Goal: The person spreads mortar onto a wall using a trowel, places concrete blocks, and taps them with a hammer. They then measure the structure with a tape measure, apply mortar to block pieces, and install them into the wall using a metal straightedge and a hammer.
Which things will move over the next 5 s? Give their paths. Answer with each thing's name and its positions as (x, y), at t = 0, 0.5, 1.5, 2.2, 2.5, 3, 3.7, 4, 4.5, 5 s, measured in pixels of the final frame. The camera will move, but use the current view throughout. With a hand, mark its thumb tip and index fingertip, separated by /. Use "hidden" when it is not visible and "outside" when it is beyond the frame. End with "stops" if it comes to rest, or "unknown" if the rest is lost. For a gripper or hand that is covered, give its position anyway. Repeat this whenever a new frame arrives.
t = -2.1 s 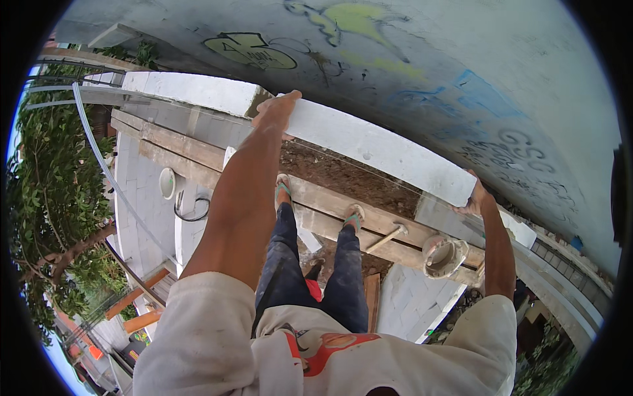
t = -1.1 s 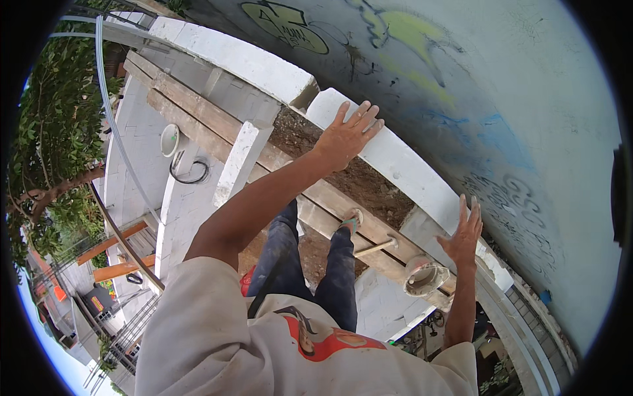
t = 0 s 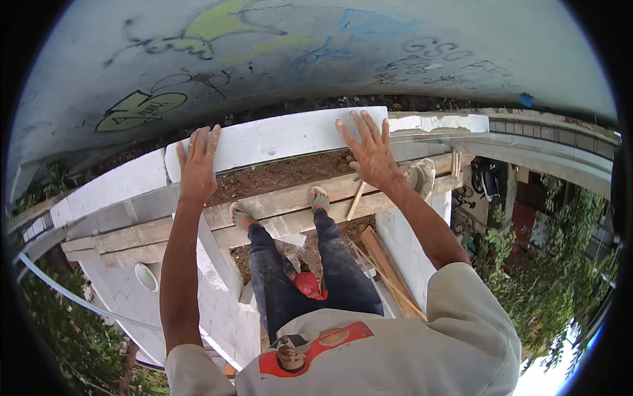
white concrete block: (282, 139) (318, 133) (337, 129) (320, 136) (312, 135) (303, 140) (293, 139) (278, 142) (275, 144) (273, 144)
claw hammer with wooden handle: (356, 200) (356, 200) (357, 203) (334, 176) (348, 183) (395, 165) (404, 157) (407, 187) (296, 178) (254, 156)
left hand: (205, 173)/(218, 127) (295, 174)/(299, 122) (326, 144)/(315, 104) (322, 136)/(319, 111) (321, 137)/(317, 110) (325, 141)/(317, 115) (330, 139)/(319, 113) (332, 140)/(318, 117) (191, 143)/(179, 141) (194, 145)/(182, 143)
right hand: (358, 158)/(341, 122) (334, 241)/(342, 240) (354, 204)/(350, 209) (340, 172)/(335, 169) (349, 180)/(344, 180) (394, 167)/(391, 154) (404, 156)/(401, 151) (405, 190)/(406, 185) (317, 200)/(302, 164) (283, 175)/(254, 147)

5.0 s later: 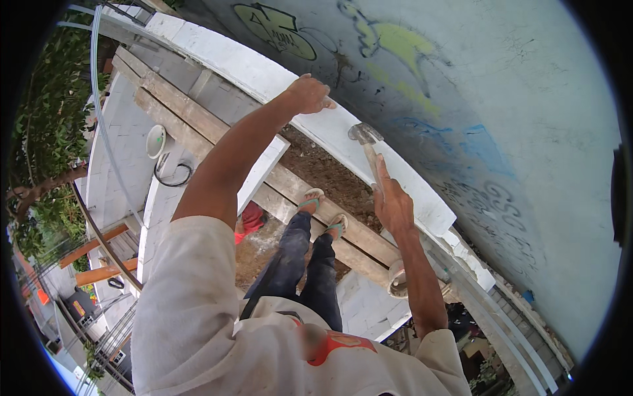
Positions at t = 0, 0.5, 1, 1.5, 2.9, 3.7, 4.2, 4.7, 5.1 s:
white concrete block: (378, 163) (380, 162) (379, 164) (375, 167) (364, 156) (376, 166) (383, 161) stops
claw hammer with wooden handle: (373, 160) (388, 176) (393, 163) (479, 176) (389, 120) (417, 202) (405, 200) (417, 195) (417, 195)
left hand: (331, 105)/(321, 94) (331, 105)/(325, 92) (333, 106)/(323, 95) (370, 165)/(377, 141) (380, 166)/(379, 145) (375, 163)/(379, 142) (372, 127)/(375, 118) (298, 233)/(296, 213) (309, 252)/(303, 215)
right hand: (375, 190)/(383, 157) (383, 195)/(396, 167) (394, 188)/(405, 155) (473, 195)/(484, 177) (394, 125)/(394, 114) (404, 223)/(421, 211) (398, 211)/(405, 194) (390, 226)/(400, 216) (382, 287)/(380, 285)

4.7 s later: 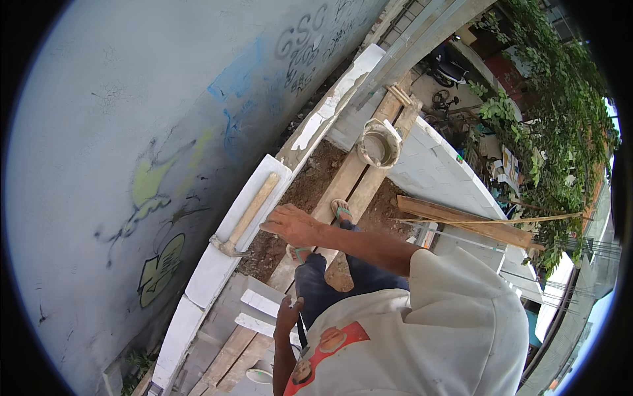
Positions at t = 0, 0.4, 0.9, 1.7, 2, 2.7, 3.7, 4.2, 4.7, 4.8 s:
mortar trowel with wooden handle: (372, 157) (372, 157) (373, 163) (384, 162) (378, 161) (295, 179) (383, 148) (372, 153) stops
left hand: (302, 300)/(290, 296) (329, 279)/(297, 283) (341, 270)/(312, 275) (350, 245)/(332, 242) (346, 244)/(329, 244) (343, 246)/(332, 248) (339, 236)/(330, 239) (339, 280)/(328, 285) (309, 306)/(302, 326) (308, 303)/(295, 322)
right hand: (279, 236)/(267, 229) (375, 191)/(373, 192) (371, 164)/(376, 166) (386, 172)/(386, 169) (383, 170)/(383, 168) (314, 201)/(311, 190) (389, 154)/(389, 157) (365, 197)/(357, 193) (279, 304)/(271, 313) (275, 304)/(270, 314)

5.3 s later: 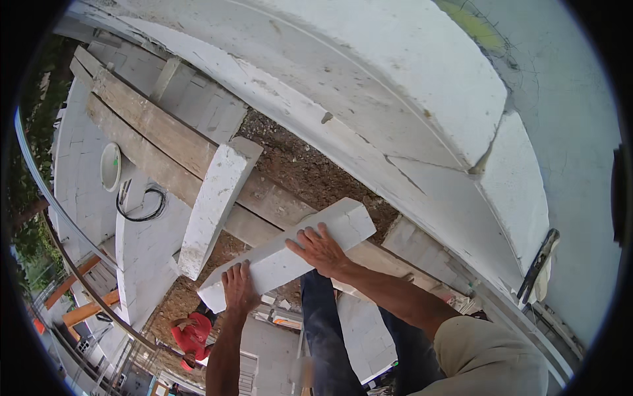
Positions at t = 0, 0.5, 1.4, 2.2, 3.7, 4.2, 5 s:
white concrete block: (287, 255) (468, 361) (556, 293) (526, 287) (542, 306) (542, 304) (537, 294)
claw hammer with wooden handle: (540, 269) (540, 269) (540, 269) (540, 269) (540, 269) (539, 271) (483, 332)
left hand: (253, 290)/(246, 262) (411, 391)/(449, 360) (556, 313)/(576, 288) (522, 304)/(543, 283) (489, 346)/(519, 324) outside/(290, 378) (517, 284)/(543, 254)
right hand: (312, 255)/(289, 240) (469, 373)/(482, 352) (555, 322)/(575, 304) (524, 315)/(544, 291) (538, 318)/(555, 297) (530, 275)/(535, 258) (486, 322)/(482, 323)

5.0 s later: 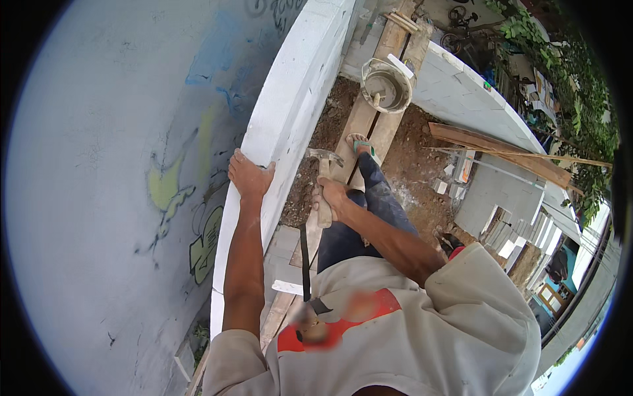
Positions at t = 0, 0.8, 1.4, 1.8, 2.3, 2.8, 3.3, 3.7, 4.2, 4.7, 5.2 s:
white concrete block: (282, 94) (289, 90) (293, 83) (299, 61) (312, 49) (304, 50) (303, 53) (303, 62) (302, 81) (295, 85) (294, 81)
claw hammer with wooden handle: (324, 183) (288, 178) (359, 157) (367, 82) (354, 52) (375, 4) outside outside (410, 30) (311, 63) (303, 80)
left hand: (273, 166)/(238, 149) (272, 164)/(239, 147) (274, 164)/(239, 148) (310, 82)/(283, 49) (313, 72)/(295, 36) (313, 74)/(294, 38) (318, 71)/(298, 35) (320, 71)/(298, 36) (279, 104)/(259, 95) (259, 152)/(249, 150) (254, 147)/(245, 145)
right hand: (317, 178)/(316, 186) (287, 169)/(282, 172) (352, 153)/(350, 160) (360, 82)/(358, 86) (347, 54)/(343, 56) (376, 16)/(380, 18) (367, 2)/(367, 2) (372, 6)/(365, 7) (422, 50)/(418, 44) (343, 85)/(330, 69) (334, 88)/(335, 75)

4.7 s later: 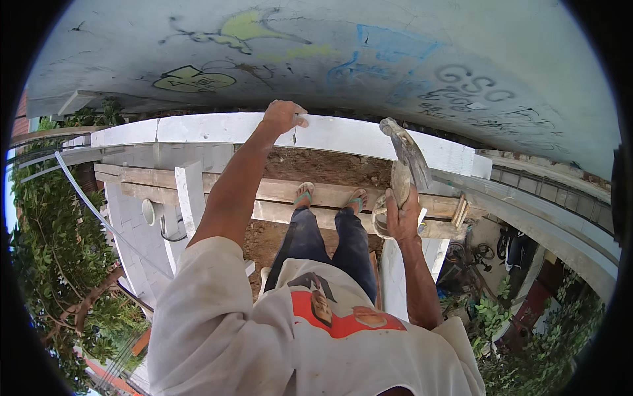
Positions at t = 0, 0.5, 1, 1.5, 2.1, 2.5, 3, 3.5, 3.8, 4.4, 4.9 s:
white concrete block: (376, 139) (380, 136) (376, 140) (404, 142) stops
claw hammer with wooden handle: (403, 173) (384, 160) (366, 284) (396, 266) (447, 222) stops
yellow and black tape measure: (422, 227) (422, 227) (422, 227) (422, 227) (422, 227) (424, 224) (424, 230) (387, 218) (381, 204) (407, 186) (410, 178)
left hand: (305, 125)/(303, 113) (308, 120)/(308, 108) (308, 124)/(316, 104) (299, 225)/(297, 203) (278, 237)/(279, 216) (283, 244)/(282, 231) (375, 240)/(383, 211) (378, 230)/(379, 206) (340, 217)/(335, 196) (374, 193)/(380, 172) (379, 185)/(383, 166)
right hand: (389, 196)/(400, 181) (383, 183)/(394, 181) (349, 275)/(350, 275) (386, 260)/(384, 259) (432, 233)/(439, 232) (413, 222)/(424, 228) (407, 229)/(415, 229) (381, 212)/(378, 215) (451, 192)/(450, 193) (469, 169)/(464, 173) (467, 170)/(460, 174)

